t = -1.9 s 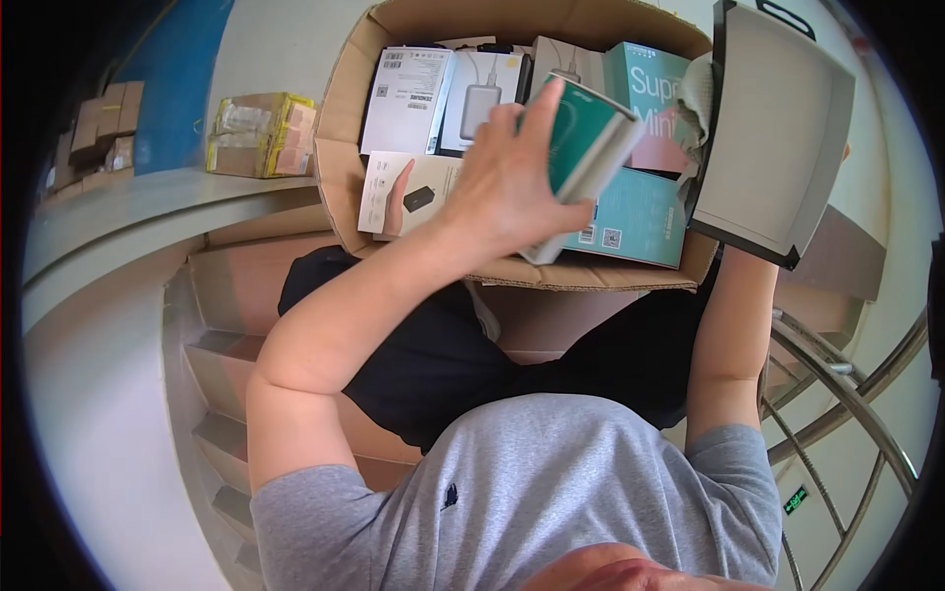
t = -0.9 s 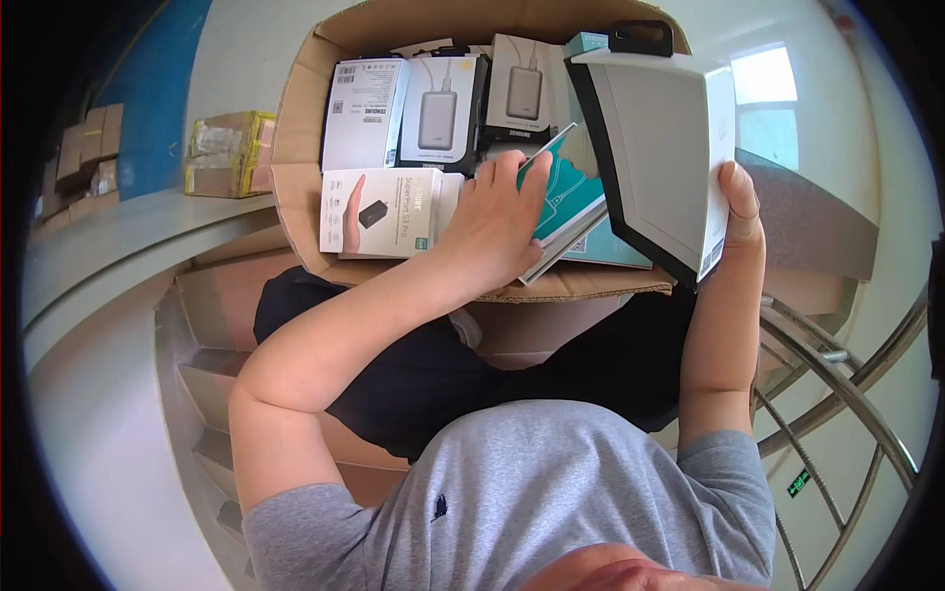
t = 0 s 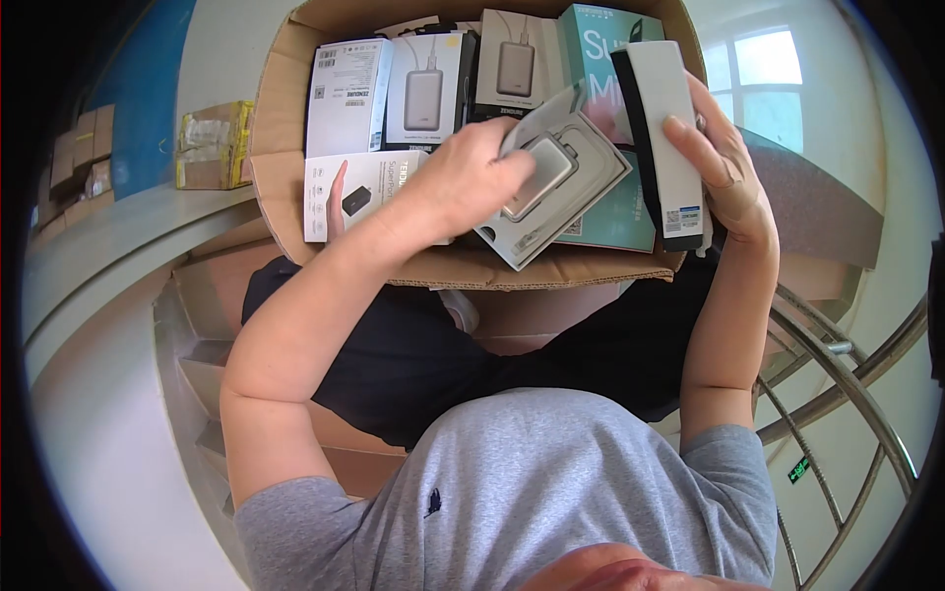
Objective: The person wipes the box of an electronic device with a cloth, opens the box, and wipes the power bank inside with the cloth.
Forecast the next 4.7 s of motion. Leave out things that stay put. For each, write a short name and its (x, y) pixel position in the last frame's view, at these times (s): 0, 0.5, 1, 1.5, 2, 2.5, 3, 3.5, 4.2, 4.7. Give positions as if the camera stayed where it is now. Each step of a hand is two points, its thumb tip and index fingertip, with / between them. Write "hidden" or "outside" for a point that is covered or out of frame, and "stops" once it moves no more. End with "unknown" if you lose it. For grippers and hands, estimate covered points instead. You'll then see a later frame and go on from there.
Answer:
teal and white booklet: (537, 118) (493, 59) (523, 99) (501, 112) (479, 248) (511, 69) (513, 76) (469, 83) (491, 76) (480, 96)
white product box with black trim: (661, 143) (661, 134) (636, 134) (672, 132) (679, 75) (659, 69) stops
light grey cloth: (706, 229) (722, 193) (708, 116) (707, 90) (734, 43) (631, 136) (613, 183) (590, 168) (593, 157) (578, 149)
left hand: (517, 160)/(517, 140) (469, 110)/(494, 89) (531, 154)/(512, 147) (497, 163)/(471, 179) (497, 189)/(471, 203) (474, 120)/(475, 122) (522, 126)/(507, 112) (510, 138)/(494, 132) (512, 132)/(501, 126) (520, 134)/(513, 127)
right hand: (663, 121)/(662, 69) (690, 91)/(691, 71) (672, 116)/(673, 88) (700, 84)/(701, 43) (724, 55)/(733, 26) (609, 106)/(620, 58) (611, 150)/(602, 130) (579, 139)/(586, 126) (579, 137)/(588, 132) (569, 141)/(568, 131)

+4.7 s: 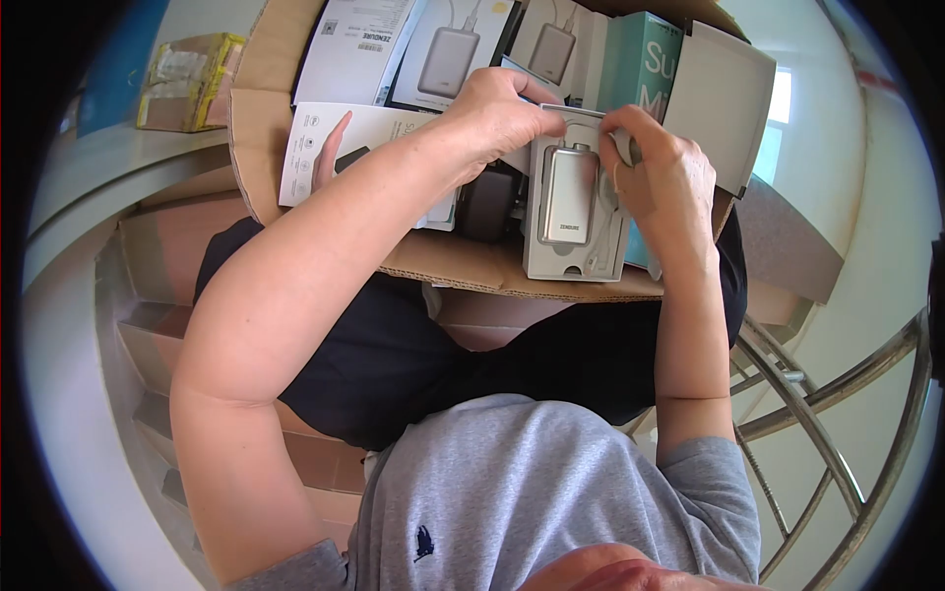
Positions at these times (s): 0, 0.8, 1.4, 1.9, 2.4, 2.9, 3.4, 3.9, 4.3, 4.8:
teal and white booklet: (529, 75) (529, 89) (528, 99) (530, 100) (519, 68) (525, 65) (528, 63) stops
light grey cloth: (622, 160) (610, 182) (623, 185) (629, 187) (605, 190) (613, 197) (612, 201) (608, 201) (609, 238) (637, 244)
left hand: (567, 129)/(553, 118) (567, 128)/(555, 117) (562, 128)/(552, 115) (556, 132)/(550, 117) (563, 136)/(554, 118) (551, 122)/(550, 116) stops
right hand: (615, 150)/(616, 139) (610, 166)/(597, 135) (616, 176)/(602, 136) (618, 176)/(607, 134) (611, 183)/(592, 143) (616, 191)/(583, 150) (609, 187)/(577, 144) (612, 194)/(588, 147) (621, 190)/(599, 138) (628, 187)/(606, 135)

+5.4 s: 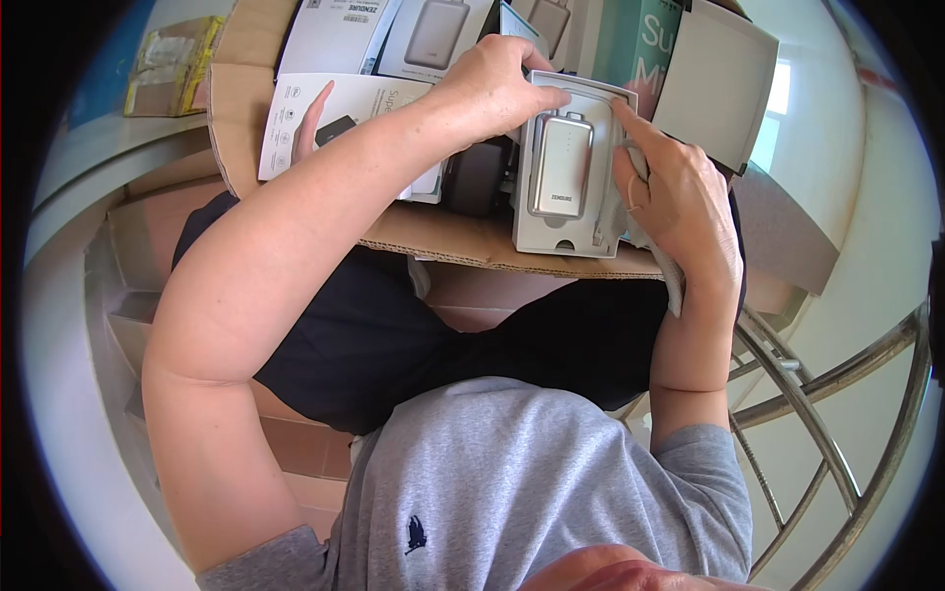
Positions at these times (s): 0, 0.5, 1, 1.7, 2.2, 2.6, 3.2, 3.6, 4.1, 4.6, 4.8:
light grey cloth: (635, 222) (636, 223) (625, 230) (625, 241) (624, 240) (628, 242) (609, 224) stops
right hand: (636, 162)/(629, 117) (633, 165)/(628, 123) (616, 168)/(622, 129) (621, 182)/(628, 139) (622, 177)/(626, 132) (624, 183)/(625, 132) (616, 159)/(603, 104) (620, 160)/(594, 105) (595, 160)/(561, 107) (606, 166)/(579, 118) (604, 164)/(580, 115)

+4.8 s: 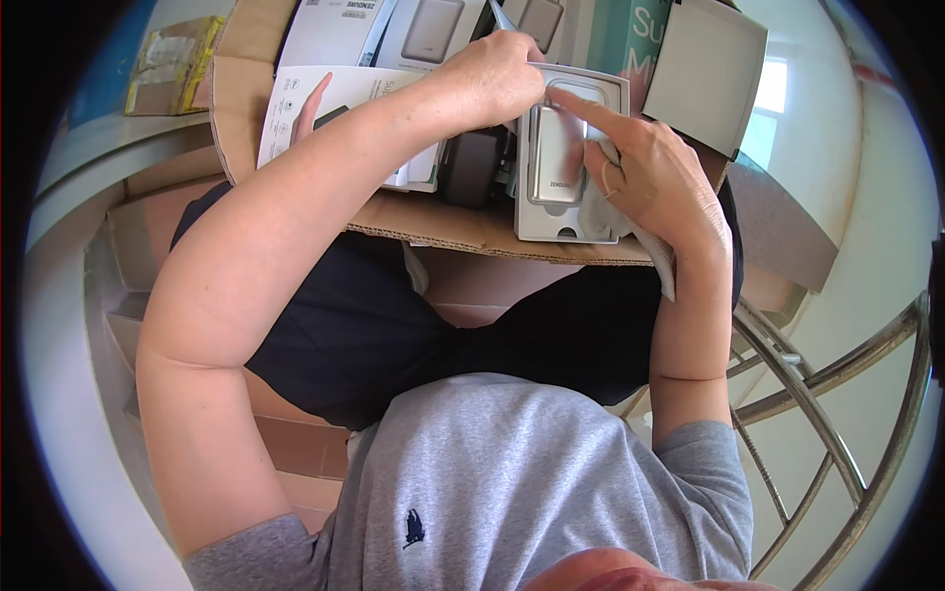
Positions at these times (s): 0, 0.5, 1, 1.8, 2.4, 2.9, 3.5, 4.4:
light grey cloth: (602, 211) (622, 217) (632, 246) (631, 282) (601, 253) (614, 294) (614, 299) (629, 260)
left hand: (523, 82)/(530, 75) (544, 94)/(530, 72) (545, 94)/(529, 72) (547, 95)/(534, 76) (550, 97)/(536, 80) stops
right hand: (598, 150)/(573, 104) (620, 156)/(597, 114) (639, 190)/(619, 146) (634, 231)/(623, 206) (620, 242)/(619, 211) (621, 245)/(616, 217) (625, 250)/(617, 224) (620, 229)/(627, 212)

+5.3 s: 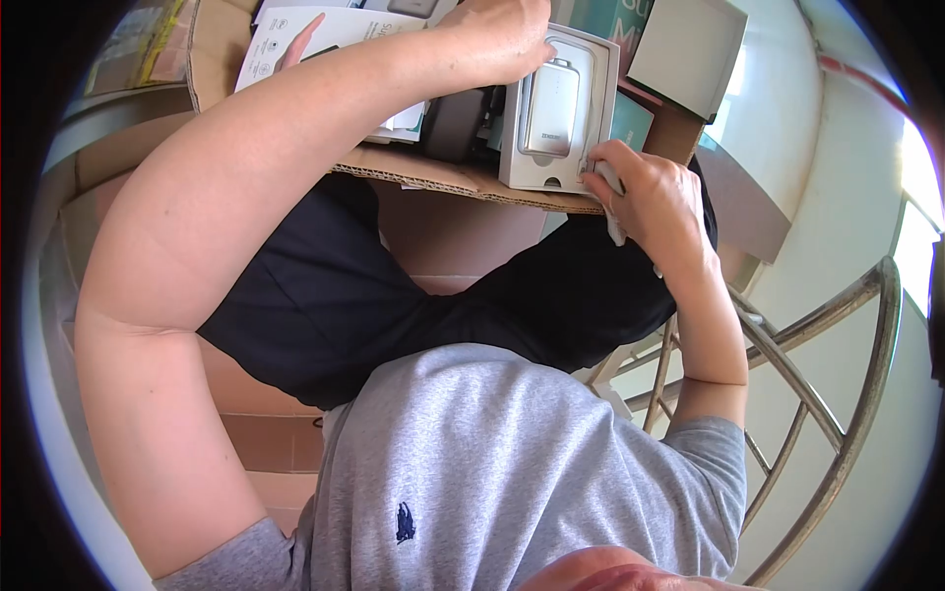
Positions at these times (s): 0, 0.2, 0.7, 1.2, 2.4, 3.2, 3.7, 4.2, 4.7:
light grey cloth: (611, 204) (618, 194) (617, 179) (611, 174) (599, 181) (609, 181) (608, 183) (643, 204) (642, 192)
right hand: (603, 178)/(611, 164) (603, 169)/(612, 152) (602, 156)/(609, 127) (599, 158)/(605, 145) (597, 168)/(600, 134) (597, 133)/(602, 87) (609, 154)/(605, 112) (608, 112)/(598, 70) (609, 101)/(581, 50)

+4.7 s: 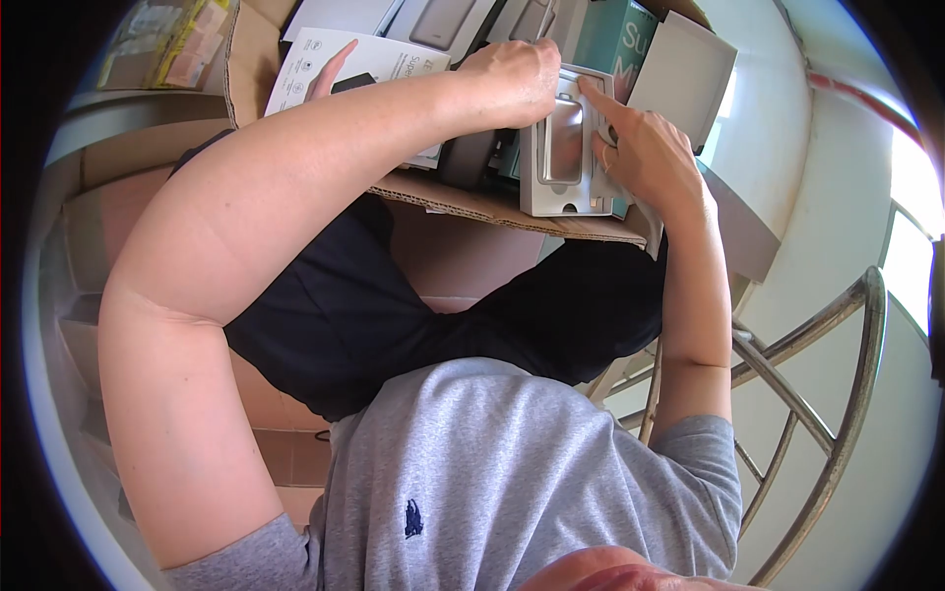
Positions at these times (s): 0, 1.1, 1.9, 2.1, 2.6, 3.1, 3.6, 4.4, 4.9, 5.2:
light grey cloth: (638, 219) (634, 223) (616, 272) (614, 272) (613, 276) (614, 276) (606, 272) (607, 272) (614, 266) (612, 275)
right hand: (610, 136)/(586, 87) (606, 150)/(571, 95) (624, 235)/(603, 191) (622, 228)/(601, 190) (621, 231)/(603, 199) (623, 233)/(606, 203) (615, 227)/(599, 194) (611, 224)/(598, 183) (608, 211)/(600, 157) (611, 224)/(601, 170)

